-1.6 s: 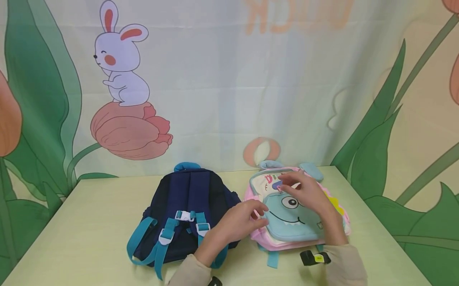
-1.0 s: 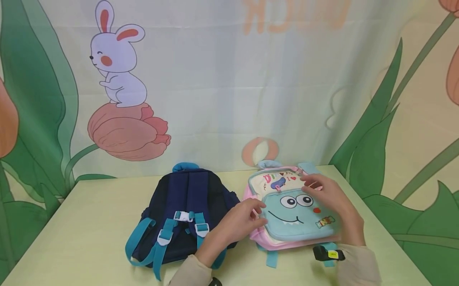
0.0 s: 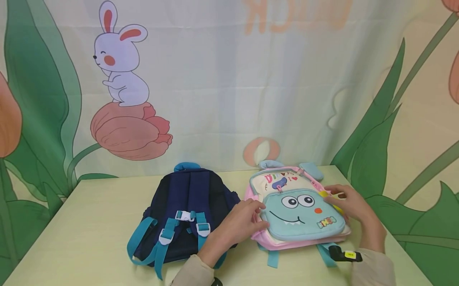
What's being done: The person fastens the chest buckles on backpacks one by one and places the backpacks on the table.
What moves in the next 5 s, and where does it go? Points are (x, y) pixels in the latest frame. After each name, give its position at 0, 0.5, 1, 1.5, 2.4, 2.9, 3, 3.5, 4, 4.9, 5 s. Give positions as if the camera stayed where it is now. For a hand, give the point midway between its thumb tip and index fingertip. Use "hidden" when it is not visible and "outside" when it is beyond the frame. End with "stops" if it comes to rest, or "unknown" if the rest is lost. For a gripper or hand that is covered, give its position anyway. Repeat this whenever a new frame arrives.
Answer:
pink and blue dinosaur backpack: (295, 209) (295, 209) (295, 209) (295, 209) (296, 206) (297, 204) (297, 204) (298, 199) (299, 194) (301, 187) (301, 187)
left hand: (264, 211) (264, 214) (265, 216) (265, 216) (264, 215) (264, 214) (264, 213) (264, 210) (271, 212) (279, 215) (279, 214)
right hand: (316, 190) (317, 191) (316, 192) (315, 191) (318, 186) (320, 183) (321, 181) (326, 175) (330, 168) (323, 161) (321, 160)

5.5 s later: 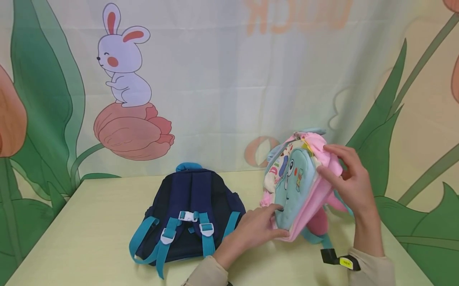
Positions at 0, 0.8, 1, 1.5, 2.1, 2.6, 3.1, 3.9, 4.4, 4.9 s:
pink and blue dinosaur backpack: (304, 185) (308, 183) (306, 183) (297, 183) (285, 184) (280, 184) (276, 185) (275, 187) stops
left hand: (283, 214) (287, 213) (284, 204) (277, 187) (270, 182) (266, 178) (264, 179) stops
right hand: (315, 157) (311, 159) (308, 159) (296, 162) (279, 164) (274, 165) (268, 167) (263, 172) (262, 173) (261, 175)

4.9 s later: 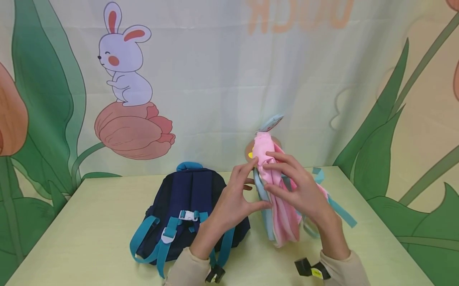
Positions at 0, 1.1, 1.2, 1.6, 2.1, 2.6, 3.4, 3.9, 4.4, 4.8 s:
pink and blue dinosaur backpack: (275, 188) (275, 189) (275, 189) (276, 189) (277, 190) (281, 196) (286, 201) (288, 202) (290, 203) (292, 204)
left hand: (262, 179) (260, 179) (260, 179) (258, 179) (256, 180) (258, 185) (257, 201) (261, 212) (260, 219) (273, 213)
right hand: (261, 175) (270, 176) (273, 177) (288, 172) (282, 188) (276, 197) (272, 212) (280, 221) (283, 225) (295, 209)

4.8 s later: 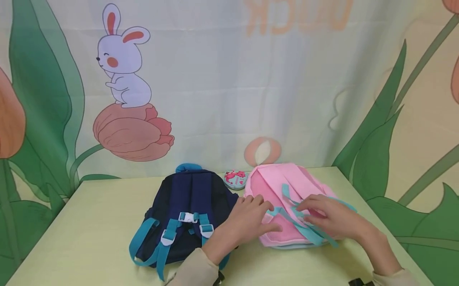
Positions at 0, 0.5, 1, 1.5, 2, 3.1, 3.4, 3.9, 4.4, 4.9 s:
left hand: (273, 214) (288, 207) (295, 199) (299, 199) (298, 202) (296, 202) (294, 202) (290, 199) (287, 198) (283, 197)
right hand: (295, 210) (310, 199) (308, 196) (309, 197) (308, 199) (306, 204) (306, 203) (306, 201) (301, 196) (297, 194)

